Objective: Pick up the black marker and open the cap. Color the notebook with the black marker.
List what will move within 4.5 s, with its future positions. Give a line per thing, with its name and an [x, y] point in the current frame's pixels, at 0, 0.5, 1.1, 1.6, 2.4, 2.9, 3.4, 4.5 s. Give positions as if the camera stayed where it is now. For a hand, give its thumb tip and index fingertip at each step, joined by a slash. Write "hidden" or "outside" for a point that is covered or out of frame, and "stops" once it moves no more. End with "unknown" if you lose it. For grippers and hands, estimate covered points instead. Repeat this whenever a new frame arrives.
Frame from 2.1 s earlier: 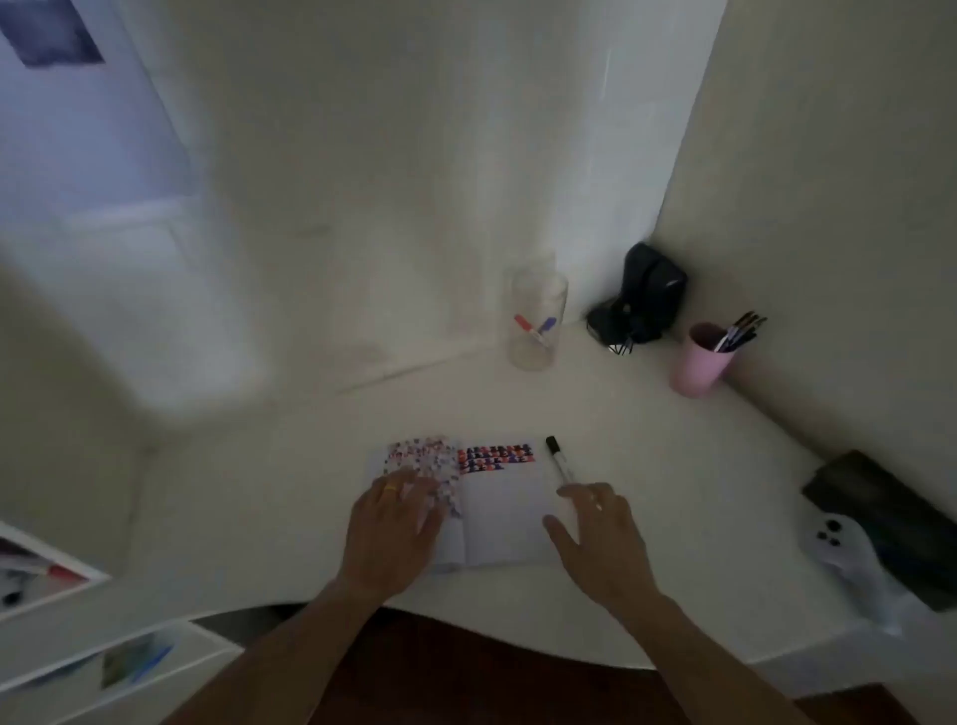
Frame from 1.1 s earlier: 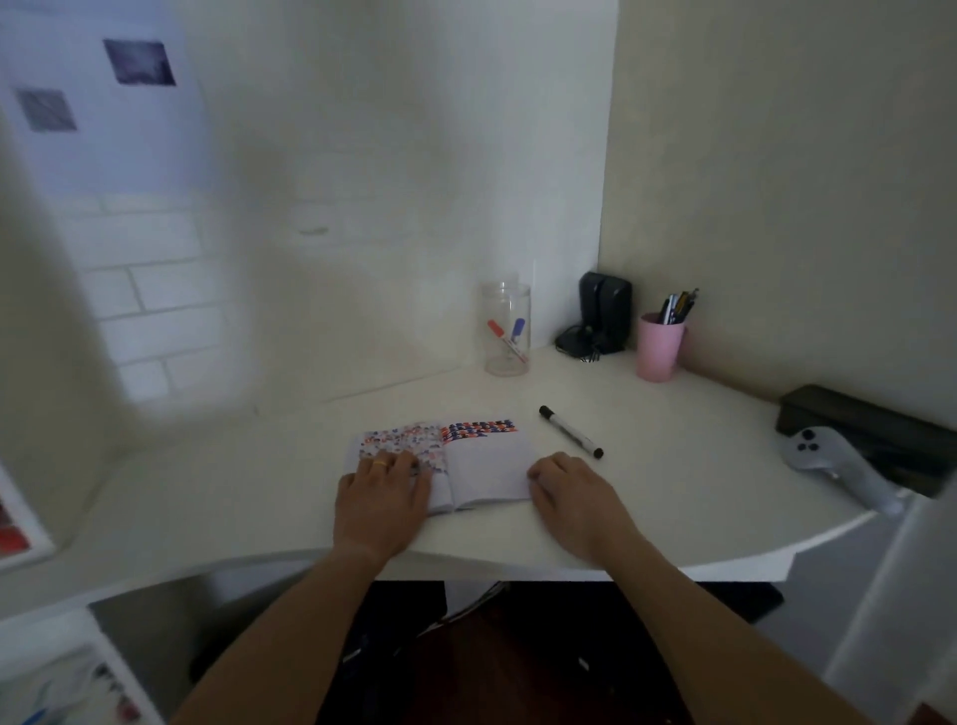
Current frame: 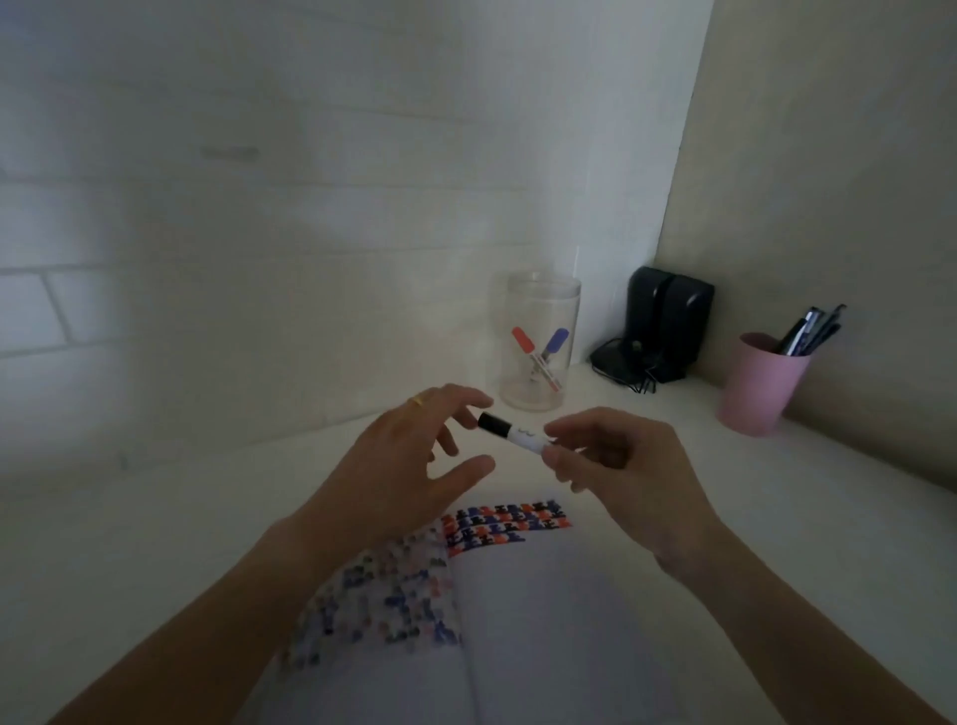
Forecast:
black marker with white barrel: [547, 448] [571, 468] [617, 448] [612, 472] [610, 498] stops
black marker cap: [493, 425] [493, 490] [450, 438] [454, 490] stops
left hand: [494, 455]/[491, 408] [509, 495]/[500, 494] [461, 435]/[462, 450] [456, 474]/[458, 448] [479, 584]/[488, 553] stops
right hand: [547, 451]/[548, 435] [534, 473]/[511, 471] [585, 457]/[557, 466] [561, 478]/[555, 478] [546, 525]/[546, 526] [546, 526]/[546, 526] [549, 529]/[545, 529] [553, 531]/[550, 530]

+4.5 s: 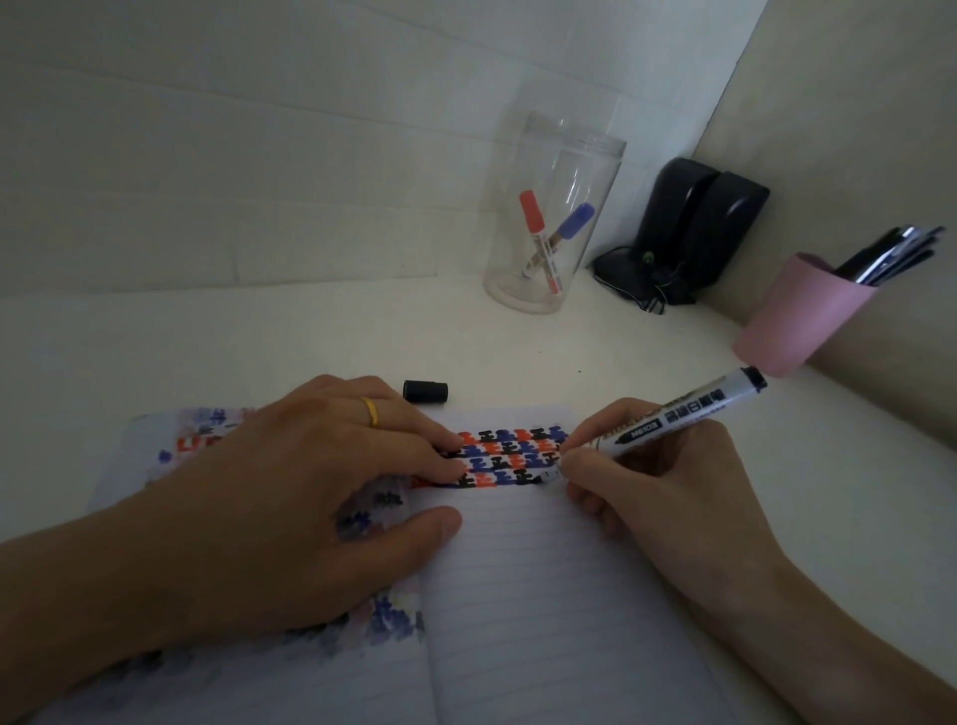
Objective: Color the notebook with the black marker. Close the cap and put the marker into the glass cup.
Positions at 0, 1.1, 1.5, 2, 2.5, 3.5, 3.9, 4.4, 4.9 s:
black marker with white barrel: [655, 426] [646, 385] [650, 360] [620, 372] [610, 375] [519, 500] [507, 461] [663, 46] [587, 165]
black marker cap: [425, 392] [434, 386] [458, 368] [483, 370] [494, 361] [515, 344] [558, 357] outside [613, 91]
left hand: [462, 523]/[476, 482] [443, 385]/[437, 373] [455, 385]/[462, 356] [475, 391]/[486, 354] [487, 371]/[500, 359] [491, 367]/[508, 302] [465, 378]/[471, 371] [406, 342]/[405, 355] [411, 356]/[409, 358]
right hand: [566, 462]/[563, 460] [576, 384]/[573, 379] [616, 358]/[598, 341] [590, 369]/[580, 360] [613, 379]/[569, 362] [536, 443]/[529, 419] [550, 408]/[553, 345] [716, 4]/outside [623, 99]/[619, 86]

